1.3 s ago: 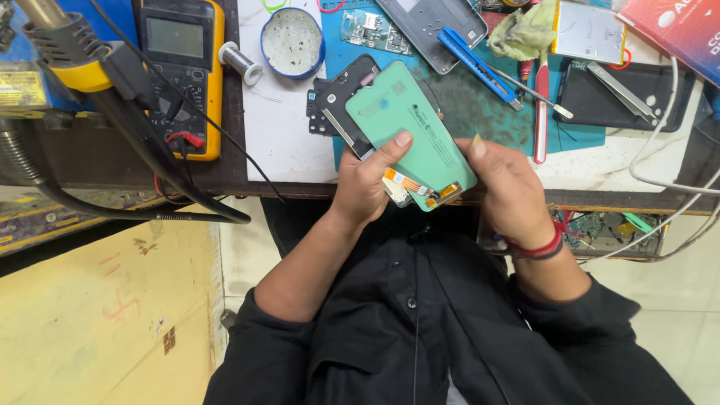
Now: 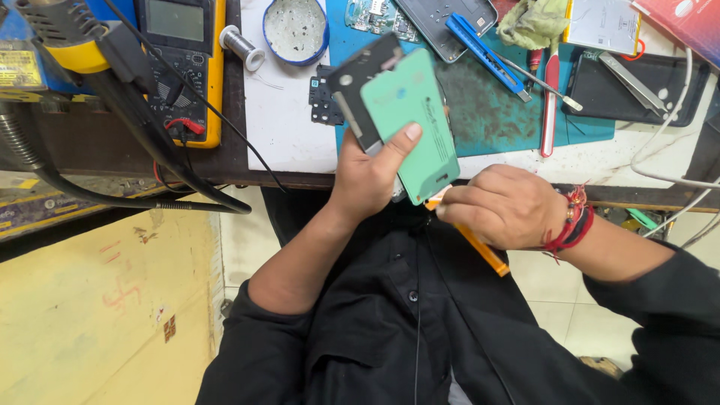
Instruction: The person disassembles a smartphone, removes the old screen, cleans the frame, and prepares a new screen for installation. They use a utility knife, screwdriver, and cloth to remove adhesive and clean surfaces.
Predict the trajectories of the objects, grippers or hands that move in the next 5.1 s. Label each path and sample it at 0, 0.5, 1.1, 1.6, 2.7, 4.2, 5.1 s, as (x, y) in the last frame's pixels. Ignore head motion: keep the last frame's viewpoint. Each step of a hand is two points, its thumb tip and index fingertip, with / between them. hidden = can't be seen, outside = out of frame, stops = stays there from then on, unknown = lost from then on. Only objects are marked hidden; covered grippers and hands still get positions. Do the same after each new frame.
replacement screen with green backing and printed black front: (411, 126) (396, 116) (438, 139) (514, 128) (534, 117) (531, 130) (413, 115)
black smartphone frame with exposed circuitry: (366, 110) (341, 112) (375, 125) (361, 124) (355, 122) (391, 131) (391, 128)
left hand: (414, 128)/(429, 105) (398, 121)/(408, 95) (373, 143)/(402, 97) (300, 122)/(399, 91) (297, 123)/(386, 84) (369, 188)/(383, 75) (407, 168)/(422, 111)
right hand: (459, 215)/(440, 204) (464, 198)/(450, 199) (461, 159)/(466, 152) (569, 119)/(495, 102) (490, 190)/(647, 116) (491, 205)/(568, 115) (407, 193)/(447, 131)

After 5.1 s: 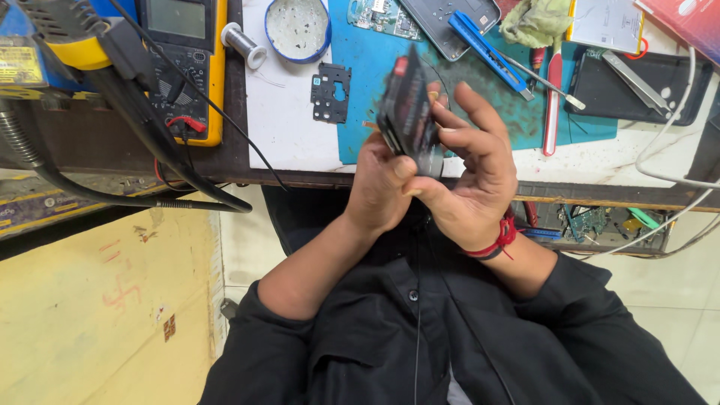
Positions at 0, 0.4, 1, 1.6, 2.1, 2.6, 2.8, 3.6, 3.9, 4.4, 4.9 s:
replacement screen with green backing and printed black front: (415, 113) (409, 137) (421, 153) (405, 144) (400, 148) (404, 153) (406, 154) (385, 141) (404, 119) hidden hidden
black smartphone frame with exposed circuitry: (393, 126) (385, 146) (394, 159) hidden hidden (401, 156) (403, 156) (388, 139) (415, 116) (386, 129) (391, 127)
left hand: (409, 166)/(424, 109) (380, 146)/(439, 112) (378, 138)/(449, 128) (388, 138)/(437, 111) (414, 159)/(439, 105) (382, 131)/(379, 99) (384, 137)/(381, 105) (325, 106)/(331, 78) (336, 117)/(334, 71) (396, 133)/(404, 84) (373, 130)/(385, 96)
right hand: (408, 191)/(449, 129) (410, 206)/(425, 106) (409, 218)/(422, 90) (405, 210)/(444, 111) (447, 182)/(432, 165) (446, 178)/(433, 162) (446, 176)/(433, 160) (447, 196)/(427, 183) (443, 186)/(443, 158) (437, 178)/(419, 165) (426, 175)/(429, 144)

